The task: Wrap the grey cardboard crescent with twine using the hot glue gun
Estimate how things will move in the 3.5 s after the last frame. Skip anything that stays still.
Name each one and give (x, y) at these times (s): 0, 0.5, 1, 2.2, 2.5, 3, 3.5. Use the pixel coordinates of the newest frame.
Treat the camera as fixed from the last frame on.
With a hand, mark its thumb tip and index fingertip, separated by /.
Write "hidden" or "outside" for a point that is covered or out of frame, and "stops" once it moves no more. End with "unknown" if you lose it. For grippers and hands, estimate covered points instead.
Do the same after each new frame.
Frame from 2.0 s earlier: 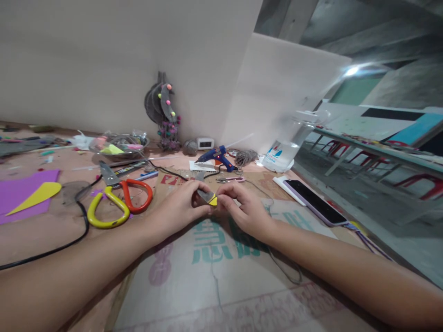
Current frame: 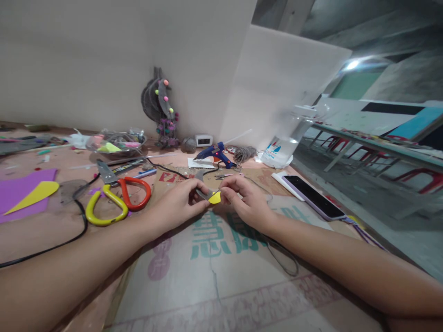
grey twine strand: (275, 256) (276, 256) (277, 256) (276, 255) (273, 252) (270, 242) (260, 220)
left hand: (211, 203)/(211, 196) (202, 184)/(210, 191) (201, 183)/(210, 193) (212, 208)/(209, 194) (212, 205)/(205, 195) (211, 202)/(204, 194) (210, 202)/(204, 194)
right hand: (224, 188)/(221, 191) (224, 188)/(221, 191) (224, 190)/(220, 193) (223, 191)/(218, 194) (226, 185)/(223, 187) (227, 185)/(219, 185) (235, 175)/(228, 171)

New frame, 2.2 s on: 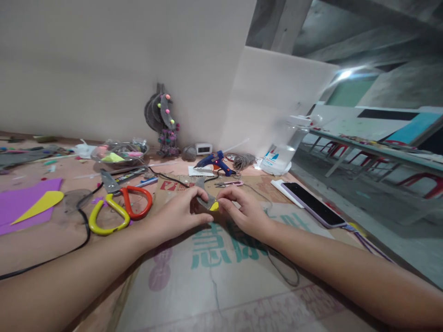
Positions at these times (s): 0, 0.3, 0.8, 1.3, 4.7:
grey cardboard crescent with yellow tip: (208, 202) (209, 202) (208, 200) (207, 199) (214, 183)
grey twine strand: (275, 264) (272, 260) (269, 251) (259, 228) (256, 240)
left hand: (212, 217)/(208, 202) (212, 213)/(205, 204) (211, 211)/(204, 202) (210, 210)/(204, 202) (182, 182)/(181, 163)
right hand: (222, 200)/(218, 202) (225, 194)/(222, 196) (226, 193)/(218, 193) (234, 184)/(227, 180) (224, 192)/(224, 196)

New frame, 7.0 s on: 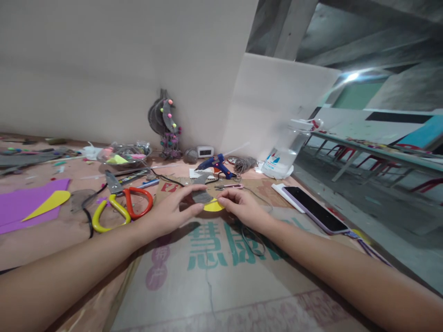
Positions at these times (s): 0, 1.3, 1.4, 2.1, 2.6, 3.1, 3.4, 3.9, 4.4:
left hand: (202, 205)/(206, 188) (202, 209)/(205, 191) (201, 209)/(204, 192) (200, 209)/(203, 196) (202, 213)/(204, 198) (203, 210)/(207, 192) (198, 199)/(203, 194) (196, 199)/(201, 187) (200, 199)/(194, 212)

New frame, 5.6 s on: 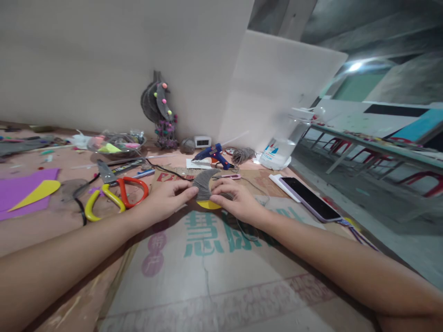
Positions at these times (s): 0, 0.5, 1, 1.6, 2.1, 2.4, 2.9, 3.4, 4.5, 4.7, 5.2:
grey cardboard crescent with yellow tip: (203, 190) (200, 192) (199, 191) (197, 195) stops
pink utility knife: (228, 176) (228, 176) (224, 177) (219, 198) (201, 205) stops
left hand: (198, 190)/(194, 201) (195, 185)/(192, 195) (194, 184)/(190, 195) (193, 185)/(184, 198) stops
right hand: (210, 197)/(211, 202) (218, 183)/(211, 187) (229, 177)/(223, 172) (224, 183)/(215, 177) (212, 204)/(195, 194) (211, 206)/(196, 195) (210, 207)/(197, 196) (211, 202)/(198, 192) (211, 203)/(197, 195) stops

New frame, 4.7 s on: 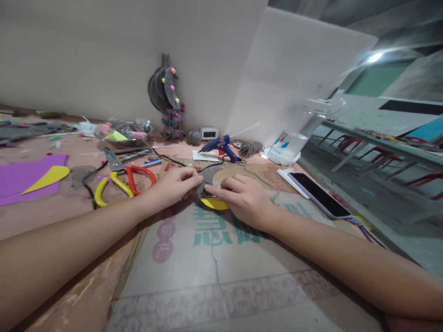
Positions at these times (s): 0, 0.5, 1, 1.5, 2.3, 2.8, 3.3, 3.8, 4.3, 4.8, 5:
right hand: (222, 194)/(206, 189) (221, 196)/(206, 187) (222, 198)/(205, 189) (221, 201)/(206, 191) (223, 198)/(208, 189) (221, 200)/(206, 188) (220, 202)/(207, 189) (222, 198)/(208, 188) (220, 201)/(208, 190) (220, 204)/(208, 191) (222, 200)/(207, 189)

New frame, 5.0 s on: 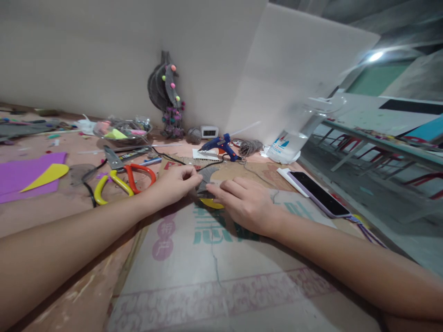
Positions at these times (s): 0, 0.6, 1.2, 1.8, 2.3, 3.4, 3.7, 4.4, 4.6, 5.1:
grey cardboard crescent with yellow tip: (204, 184) (203, 184) (204, 183) (204, 184) (204, 184) (191, 156) (191, 156) (201, 165) (203, 165) (203, 169)
grey twine strand: (274, 195) (274, 195) (274, 195) (274, 195) (274, 195) (274, 195) (274, 195) (233, 220) stops
pink utility knife: hidden hidden (215, 192) hidden hidden (243, 167) (243, 167) (243, 167) (243, 167) hidden
left hand: (201, 177)/(191, 186) (202, 177)/(191, 186) (202, 176)/(192, 186) (201, 177)/(191, 186) (202, 177)/(192, 186) (187, 155)/(185, 161) (187, 154)/(185, 161) (197, 158)/(192, 171) (201, 162)/(197, 172) (201, 164)/(196, 173)
right hand: (223, 199)/(207, 188) (219, 203)/(206, 189) (221, 193)/(210, 181) (222, 199)/(208, 190) (220, 200)/(207, 190) (209, 202)/(203, 179) (197, 213)/(170, 212) (227, 172)/(230, 179) (228, 176)/(231, 184) (228, 185)/(222, 162)

